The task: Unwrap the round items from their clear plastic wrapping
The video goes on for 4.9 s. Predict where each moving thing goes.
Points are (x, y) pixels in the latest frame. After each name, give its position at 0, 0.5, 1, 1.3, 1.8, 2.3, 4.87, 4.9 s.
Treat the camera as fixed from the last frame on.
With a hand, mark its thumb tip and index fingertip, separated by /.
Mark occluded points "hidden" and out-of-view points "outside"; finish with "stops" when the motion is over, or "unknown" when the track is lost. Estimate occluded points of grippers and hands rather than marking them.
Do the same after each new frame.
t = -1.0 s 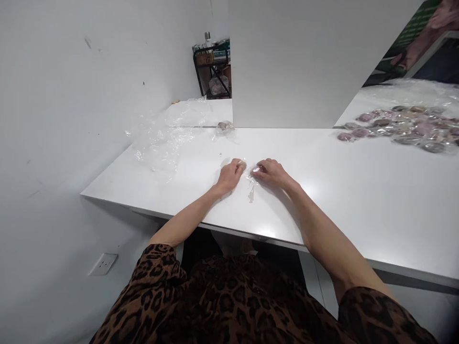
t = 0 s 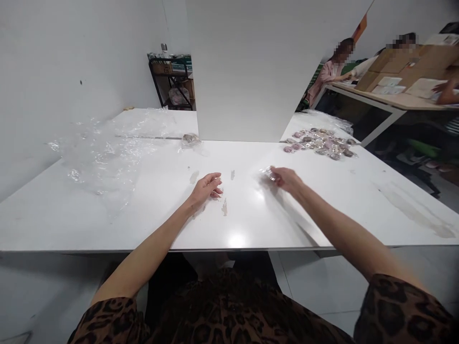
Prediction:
clear plastic wrap: (190, 140) (190, 140) (190, 140) (191, 141) (213, 164) (210, 190) (231, 176) (231, 176)
left hand: (221, 179)/(221, 176) (216, 179)/(216, 175) (187, 166)/(188, 161) (198, 154)/(195, 143) (206, 161)/(208, 158) (196, 178)/(193, 179) (217, 172)/(214, 173) (219, 178)/(216, 174)

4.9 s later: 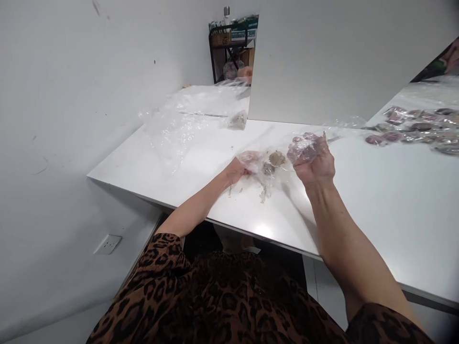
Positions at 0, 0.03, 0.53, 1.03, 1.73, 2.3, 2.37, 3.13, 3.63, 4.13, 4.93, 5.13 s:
clear plastic wrap: (280, 161) (280, 161) (288, 164) (293, 165) (258, 154) (284, 105) (288, 106) (323, 86) (280, 137) (222, 121) (174, 108) (174, 108)
gold round item in clear packet: (276, 159) (276, 159) (290, 154) (292, 154) (264, 153) (245, 191) stops
dark brown round item in clear packet: (268, 169) (269, 168) (281, 167) (282, 165) (255, 158) (264, 182) stops
left hand: (263, 154)/(259, 154) (264, 160)/(261, 156) (276, 168)/(271, 157) (270, 156)/(267, 161) (251, 92)/(254, 103) (286, 9)/(284, 32) outside/(295, 18) outside (240, 133)/(230, 137) unknown
right hand: (322, 130)/(306, 137) (323, 130)/(309, 136) (339, 134)/(322, 137) (349, 130)/(325, 136) unknown

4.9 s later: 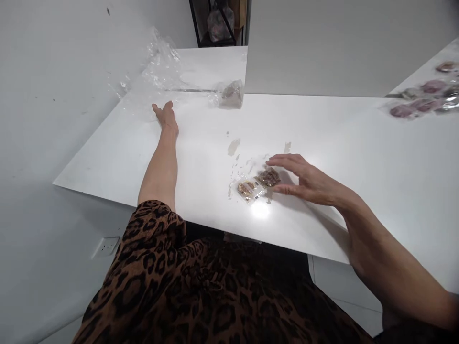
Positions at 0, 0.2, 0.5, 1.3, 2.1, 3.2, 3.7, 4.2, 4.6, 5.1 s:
gold round item in clear packet: (247, 189) (247, 189) (248, 190) (286, 151) (434, 96) hidden hidden hidden hidden hidden
dark brown round item in clear packet: (268, 177) (266, 180) (274, 178) (287, 143) (433, 93) hidden hidden hidden hidden hidden
clear plastic wrap: (231, 94) (231, 94) (231, 94) (231, 94) (231, 94) (231, 94) (255, 98) (270, 139) (268, 149) (288, 161)
right hand: (271, 187)/(266, 168) (267, 193)/(256, 175) (268, 192)/(265, 173) (299, 150)/(301, 149) (437, 76)/(452, 83) (231, 109)/(238, 88) (256, 93)/(269, 91) (286, 158)/(291, 141) (313, 137)/(305, 129) (350, 112)/(309, 135)

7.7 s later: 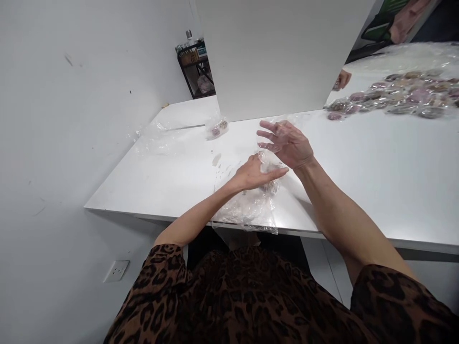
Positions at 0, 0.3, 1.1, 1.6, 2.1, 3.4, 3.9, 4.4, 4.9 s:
clear plastic wrap: (255, 186) (248, 184) (206, 125) (221, 99) (246, 151) hidden (147, 127) stops
brown round item in clear packet: (270, 188) (270, 188) (270, 188) (270, 188) (270, 188) (270, 188) (227, 184) (228, 182) (243, 163)
beige round item in clear packet: hidden (238, 167) (238, 167) (238, 167) (238, 167) (238, 167) (237, 166) (245, 158) (251, 157)
left hand: (277, 161)/(267, 154) (243, 157)/(245, 154) (184, 56)/(206, 66) (179, 40)/(208, 33) (208, 131)/(207, 130) unknown
right hand: (278, 121)/(278, 128) (268, 125)/(269, 133) (269, 129)/(271, 136) (256, 140)/(251, 130) (289, 114)/(290, 108) (257, 144)/(257, 139) (235, 170)/(232, 159) (242, 165)/(252, 162) (243, 165)/(254, 156)

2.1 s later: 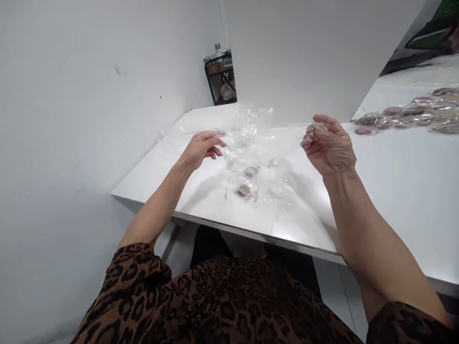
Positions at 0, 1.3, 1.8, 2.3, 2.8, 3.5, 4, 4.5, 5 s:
clear plastic wrap: (262, 158) hidden (172, 128) (172, 128) (172, 128) (172, 128) (172, 128) (172, 128) hidden
brown round item in clear packet: (244, 190) (244, 190) (249, 192) (247, 186) (262, 170) (345, 143) hidden hidden hidden
beige round item in clear packet: (251, 173) (251, 173) (250, 172) (260, 165) (266, 164) (347, 140) hidden hidden hidden
clear plastic wrap: (238, 135) (238, 135) (238, 135) (238, 135) (238, 135) (238, 135) (238, 135) (238, 135) (264, 148)
right hand: (309, 124)/(312, 118) (273, 152)/(274, 147) (248, 175)/(246, 165) (256, 171)/(266, 169) (257, 171)/(269, 163) (340, 133)/(350, 131) (305, 144)/(311, 141) (240, 138)/(247, 132) (272, 134)/(278, 136)

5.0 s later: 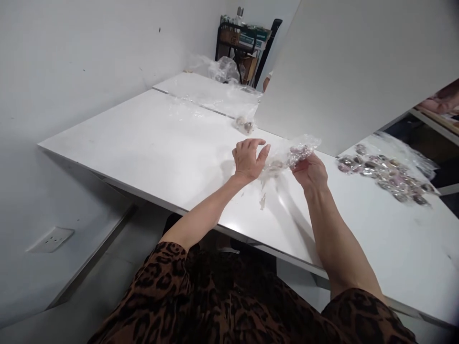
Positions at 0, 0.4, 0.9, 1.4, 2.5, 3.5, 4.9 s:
clear plastic wrap: (288, 158) (277, 177) (264, 172) (259, 191) (253, 173) (266, 132) (215, 195)
pinkish round items in clear packets: hidden (263, 190) (266, 181) hidden (255, 182) (289, 184) (290, 198)
left hand: (269, 146)/(266, 147) (283, 172)/(275, 166) (268, 152)/(258, 156) (298, 203)/(276, 193) (307, 94)/(310, 106) outside (173, 150)/(173, 154)
right hand: (299, 146)/(302, 151) (302, 150)/(297, 162) (281, 166)/(291, 170) (283, 165)/(295, 170) (292, 160)/(289, 165) (290, 167)/(293, 168) (290, 205)/(298, 198)

